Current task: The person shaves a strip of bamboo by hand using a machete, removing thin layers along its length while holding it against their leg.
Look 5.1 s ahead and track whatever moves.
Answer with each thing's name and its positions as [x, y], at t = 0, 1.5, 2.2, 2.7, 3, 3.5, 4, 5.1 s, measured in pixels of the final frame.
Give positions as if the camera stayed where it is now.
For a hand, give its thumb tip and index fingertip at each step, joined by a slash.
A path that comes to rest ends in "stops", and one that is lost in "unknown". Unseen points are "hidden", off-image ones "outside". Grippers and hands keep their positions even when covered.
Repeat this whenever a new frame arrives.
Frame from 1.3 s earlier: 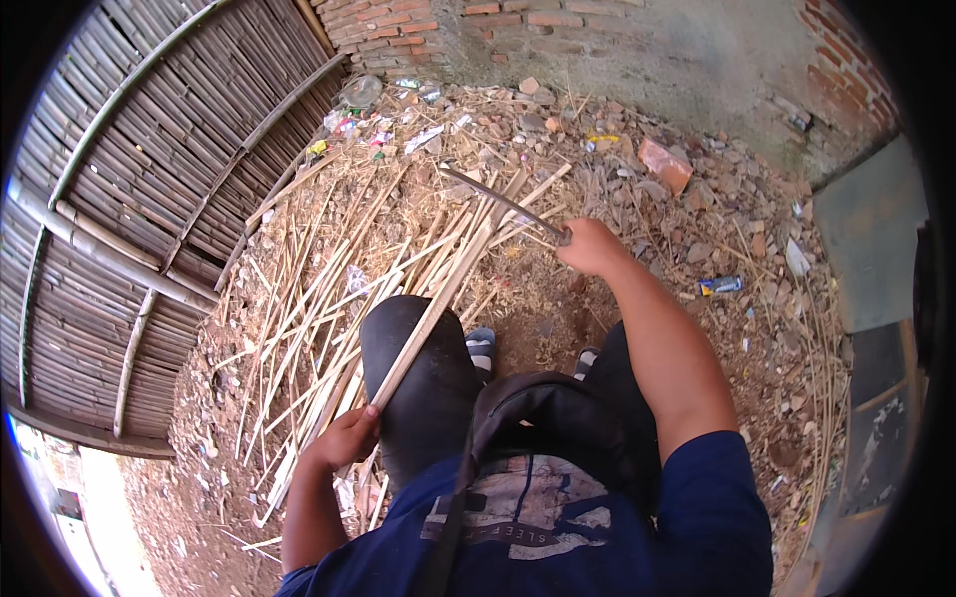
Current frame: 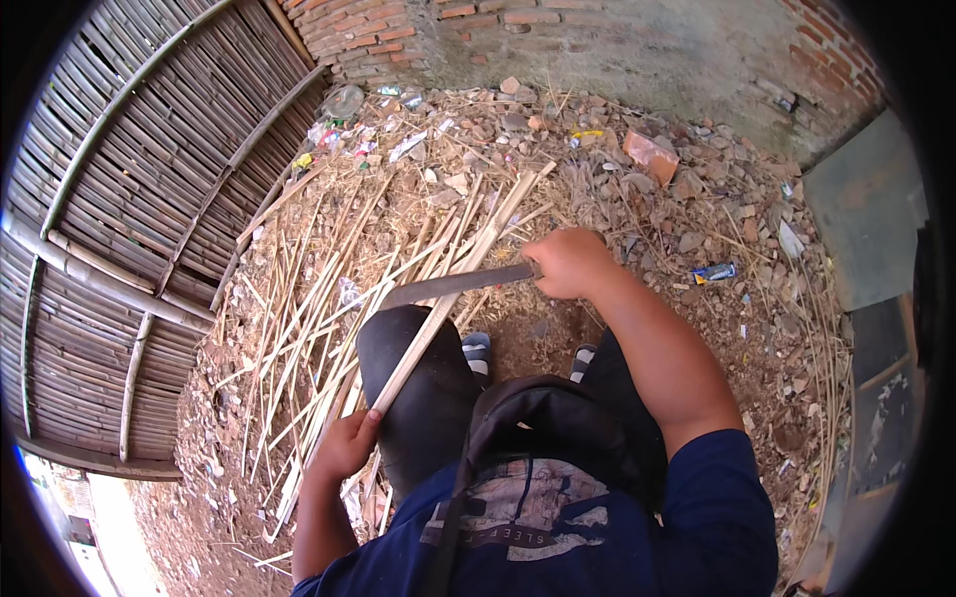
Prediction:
machete: [463, 281] [464, 270] [449, 303] [451, 294] [480, 240] [456, 284] [494, 266] [541, 190]
long pale bamboo strip: [450, 297] [448, 306] [458, 315] [453, 305] [444, 302] [456, 309] stops
left hand: [376, 414]/[370, 433] [390, 426]/[372, 438] [392, 423]/[383, 435] [393, 420]/[380, 434] [391, 416]/[376, 433] [396, 422]/[374, 436] [400, 416]/[379, 428] [392, 419]/[373, 431]
right hand: [546, 278]/[541, 264] [530, 291]/[542, 275] [525, 299]/[526, 278] [526, 288]/[529, 267] [534, 268]/[540, 250] [531, 283]/[531, 269] [540, 278]/[537, 262] [574, 234]/[579, 216]

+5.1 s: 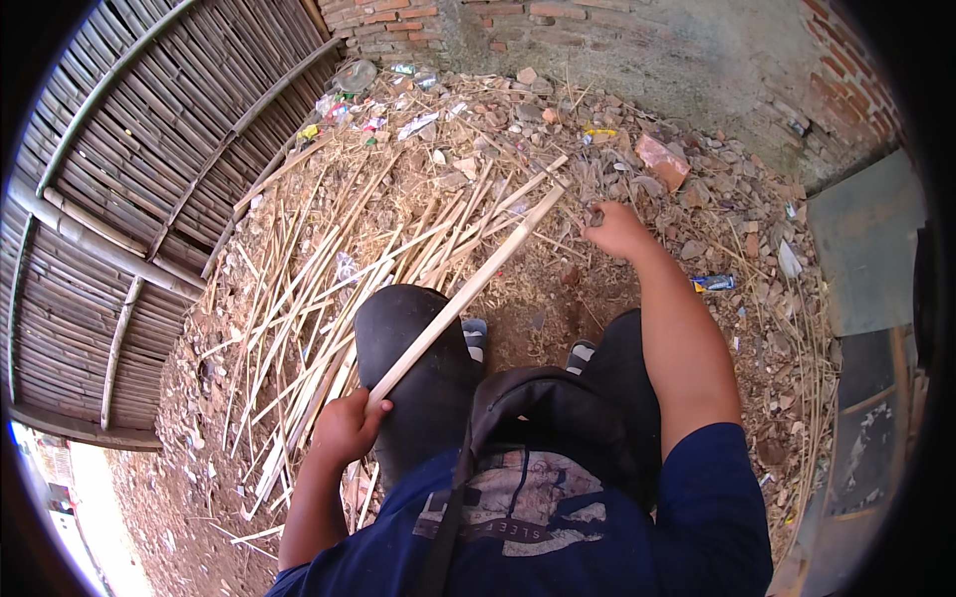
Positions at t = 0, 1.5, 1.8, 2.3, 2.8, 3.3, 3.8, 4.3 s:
machete: [553, 182] [540, 181] [588, 182] [535, 175] [505, 205] [542, 162] [550, 156] [470, 248]
long pale bamboo strip: [465, 296] [444, 281] [445, 281] [456, 287] stops
left hand: [387, 403]/[365, 415] [356, 405]/[345, 418] [355, 405]/[344, 417] [364, 405]/[348, 423] [364, 406]/[348, 422] [365, 405]/[349, 420] [364, 406]/[351, 419] [369, 409]/[361, 419]
right hand: [582, 229]/[588, 212] [576, 230]/[582, 218] [584, 213]/[596, 198] [573, 226]/[578, 214] [577, 241]/[575, 225] [592, 224]/[595, 201] [592, 215]/[599, 201] [545, 270]/[543, 253]

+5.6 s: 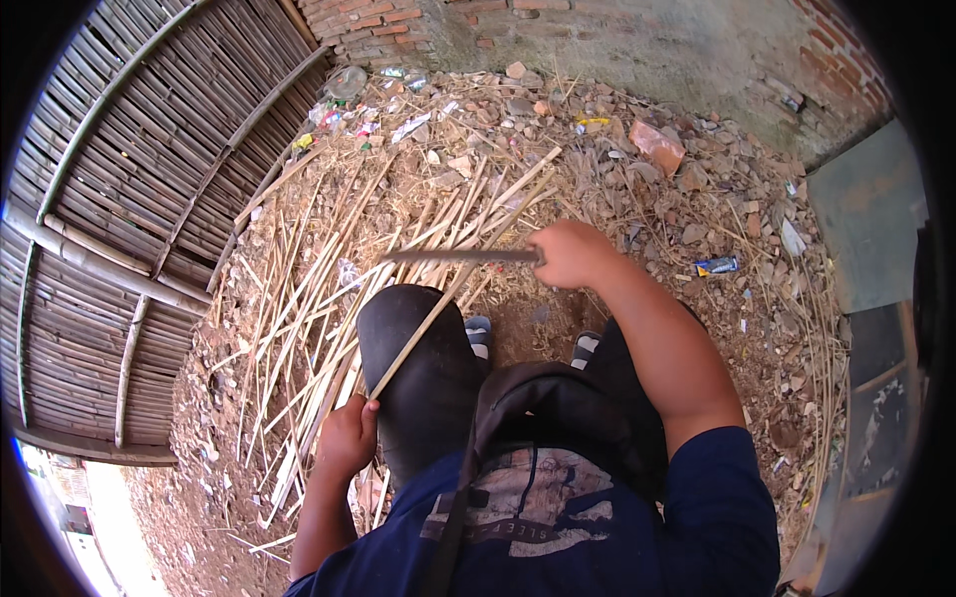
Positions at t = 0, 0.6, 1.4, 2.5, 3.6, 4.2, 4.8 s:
machete: [468, 255] [503, 237] [504, 208] [450, 248] [489, 223] [473, 235] [528, 186]
long pale bamboo strip: [451, 293] [453, 289] [448, 272] [444, 275] [454, 290] [450, 281] [459, 282]
right hand: [549, 264]/[550, 251] [545, 268]/[542, 250] [542, 258]/[537, 246] [531, 267]/[528, 252] [555, 251]/[551, 239] [548, 258]/[545, 245] [579, 230]/[585, 212]

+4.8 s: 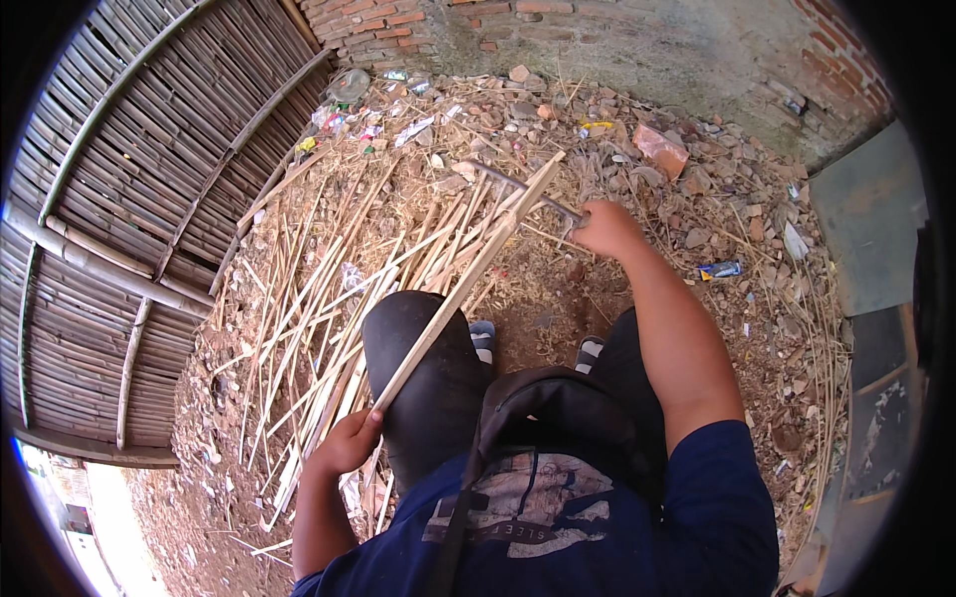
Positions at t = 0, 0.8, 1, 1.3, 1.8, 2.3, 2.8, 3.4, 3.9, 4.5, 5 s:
machete: [529, 191] [578, 149] [492, 181] [453, 283] [518, 215] [503, 195] [482, 217] [470, 249] [472, 252] [497, 249] [485, 224]
long pale bamboo strip: [462, 288] [463, 285] [451, 281] [443, 290] [450, 288] [441, 290] [449, 299] [446, 303] [452, 304] stops
left hand: [377, 412]/[378, 438] [375, 412]/[365, 428] [378, 410]/[365, 417] [393, 416]/[372, 429] [385, 410]/[372, 427] [384, 418]/[375, 430] [377, 416]/[377, 421] stops
right hand: [581, 235]/[586, 216] [581, 197]/[591, 185] [555, 231]/[564, 222] [528, 280]/[532, 267] [536, 266]/[543, 249] [540, 253]/[545, 239] [539, 263]/[543, 247] [540, 273]/[538, 260] stops

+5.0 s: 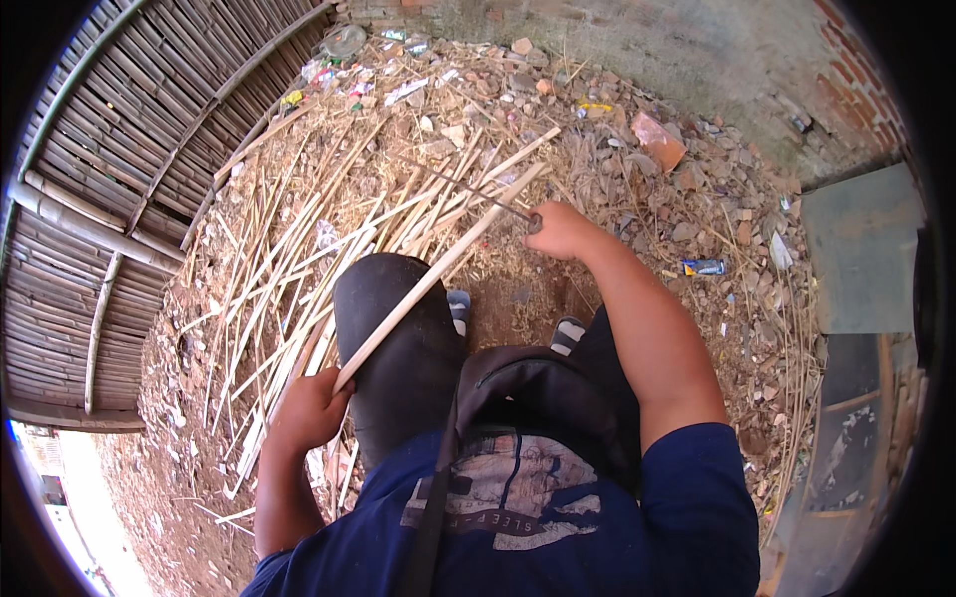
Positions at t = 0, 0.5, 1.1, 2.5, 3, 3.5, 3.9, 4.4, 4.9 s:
machete: [472, 191] [496, 176] [488, 181] [491, 175] [489, 176] [446, 218] [470, 205] [418, 252] [422, 271]
right hand: [528, 245]/[526, 229] [545, 228]/[544, 210] [533, 240]/[536, 221] [542, 230]/[543, 213] [538, 229]/[543, 212] [516, 251]/[515, 233] [527, 241]/[526, 226] [511, 262]/[507, 244] [512, 269]/[505, 244]

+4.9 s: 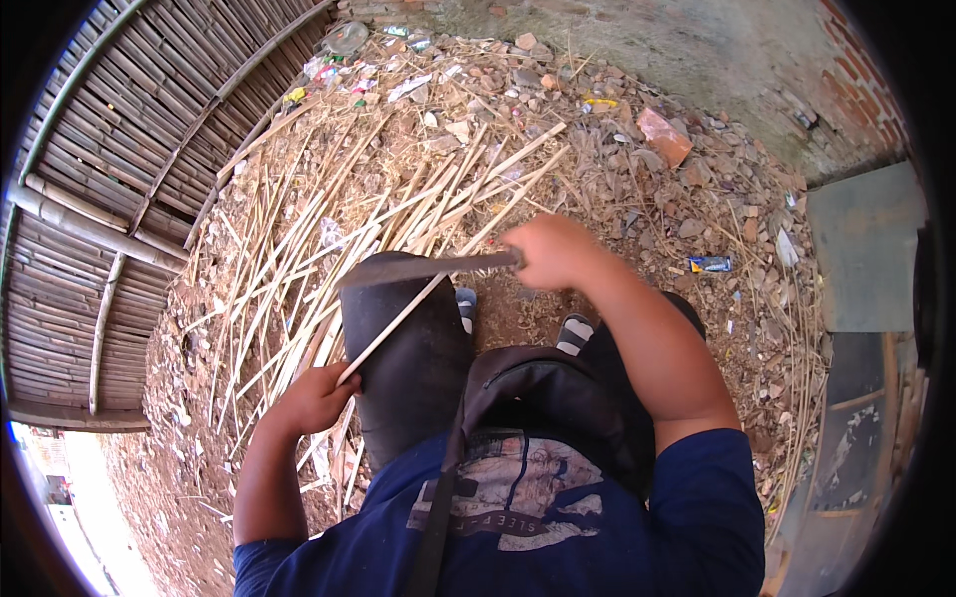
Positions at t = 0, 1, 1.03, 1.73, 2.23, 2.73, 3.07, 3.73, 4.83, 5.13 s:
machete: [433, 267] [541, 173] [539, 154] [475, 192] [480, 177] [464, 215] [460, 205] [473, 181] [532, 174] [469, 182]
long pale bamboo strip: [447, 270] [449, 262] [447, 265] [444, 255] [439, 247] [448, 254] [446, 257] [442, 258] [440, 241] [438, 240]
right hand: [525, 266]/[518, 241] [555, 235]/[558, 211] [566, 224]/[570, 200] [552, 233]/[548, 218] [548, 231]/[549, 215] [556, 239]/[552, 221] [541, 244]/[541, 231] [545, 235]/[539, 220] [557, 223]/[555, 206] [551, 228]/[546, 206]

